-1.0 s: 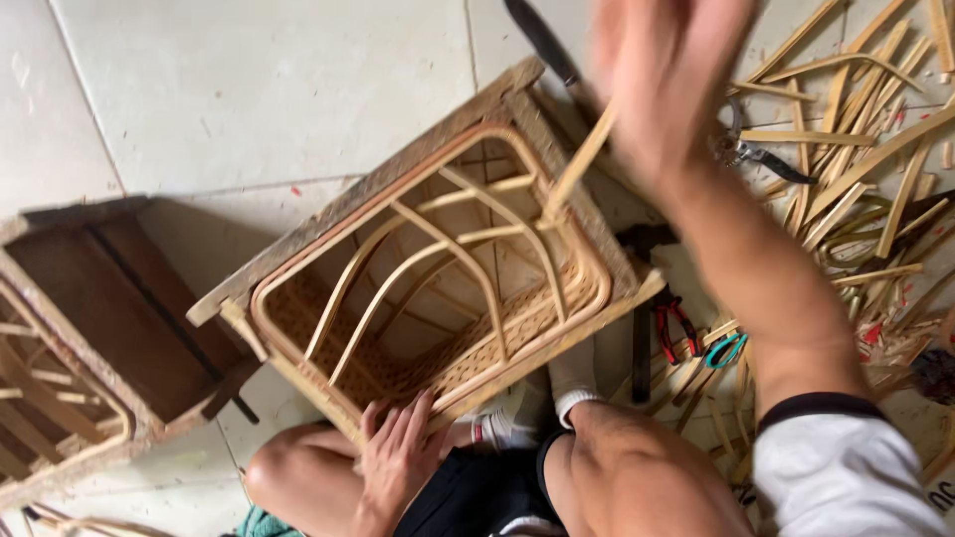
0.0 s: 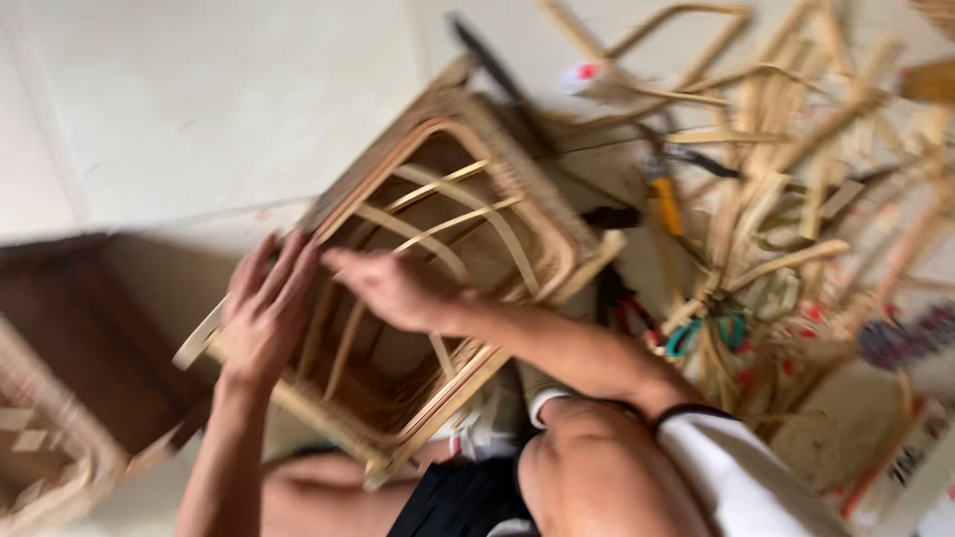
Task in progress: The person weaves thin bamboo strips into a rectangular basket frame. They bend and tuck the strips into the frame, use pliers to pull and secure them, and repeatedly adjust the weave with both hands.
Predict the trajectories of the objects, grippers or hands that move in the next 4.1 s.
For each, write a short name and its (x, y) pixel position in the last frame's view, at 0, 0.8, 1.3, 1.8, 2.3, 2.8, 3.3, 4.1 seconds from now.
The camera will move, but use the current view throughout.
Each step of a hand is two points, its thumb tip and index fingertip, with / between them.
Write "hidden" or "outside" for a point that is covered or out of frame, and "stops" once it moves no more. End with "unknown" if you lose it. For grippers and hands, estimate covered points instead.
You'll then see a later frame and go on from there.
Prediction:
thin bamboo strip: (422, 283) (385, 284) stops
curved bamboo strip: (675, 10) (651, 16) (547, 218) (385, 308) (386, 308) (392, 306) (385, 319) (339, 331)
left hand: (295, 289)/(307, 248) (261, 319)/(221, 293) (387, 412)/(338, 401) (442, 415)/(415, 390) (327, 351)/(294, 334) (276, 284)/(286, 253) (268, 304)/(279, 266) (409, 438)/(400, 413)
right hand: (345, 278)/(322, 261) (610, 35)/(599, 22) (516, 126)/(500, 102) (329, 284)/(309, 254) (324, 286)/(303, 256) (322, 291)/(302, 266) (324, 316)/(295, 284) (633, 334)/(641, 318)

